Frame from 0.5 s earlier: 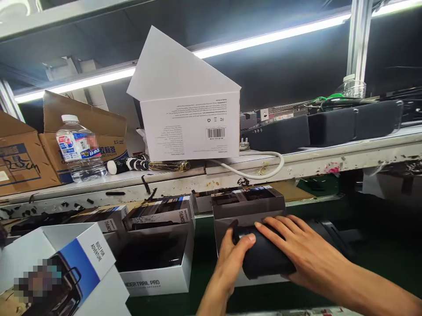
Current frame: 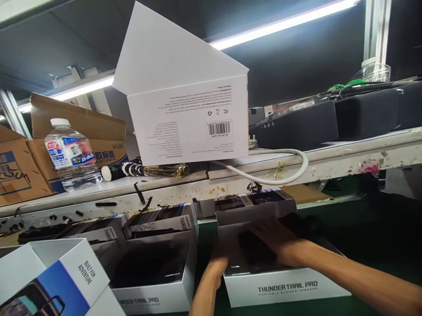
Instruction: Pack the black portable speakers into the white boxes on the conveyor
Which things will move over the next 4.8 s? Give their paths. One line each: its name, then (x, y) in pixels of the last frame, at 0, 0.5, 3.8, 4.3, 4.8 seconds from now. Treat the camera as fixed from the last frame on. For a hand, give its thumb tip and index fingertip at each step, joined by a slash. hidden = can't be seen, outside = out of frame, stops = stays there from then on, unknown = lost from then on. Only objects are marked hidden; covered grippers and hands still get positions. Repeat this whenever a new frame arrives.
black portable speaker: (267, 248) (263, 249) (250, 255) (239, 237) (249, 243)
clear plastic insert: hidden hidden (305, 242) (300, 238) (280, 231)
right hand: (284, 258)/(249, 229) (271, 277)/(242, 237) (294, 215)/(311, 229) (291, 215)/(300, 225) (272, 222)/(271, 218)

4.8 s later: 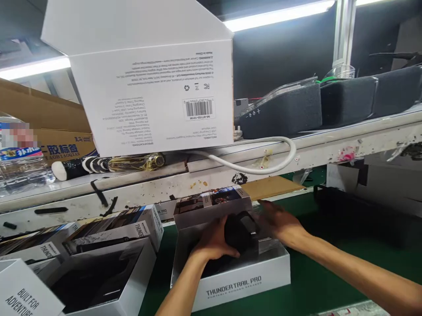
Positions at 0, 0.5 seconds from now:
clear plastic insert: (264, 224) (265, 242)
right hand: (256, 216)/(255, 212) (256, 256)/(248, 231)

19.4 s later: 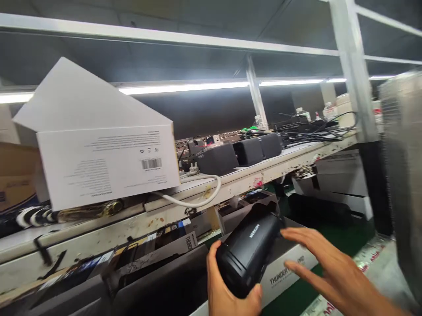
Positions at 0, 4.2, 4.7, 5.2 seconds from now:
black portable speaker: (249, 248) (247, 262) (241, 256) (234, 251)
clear plastic insert: hidden (287, 237) (276, 226) (265, 232)
left hand: (251, 287)/(217, 242) (265, 275)/(247, 246) unknown
right hand: (285, 262)/(278, 237) (281, 209)/(283, 218) (274, 206)/(279, 218) (252, 219)/(259, 221)

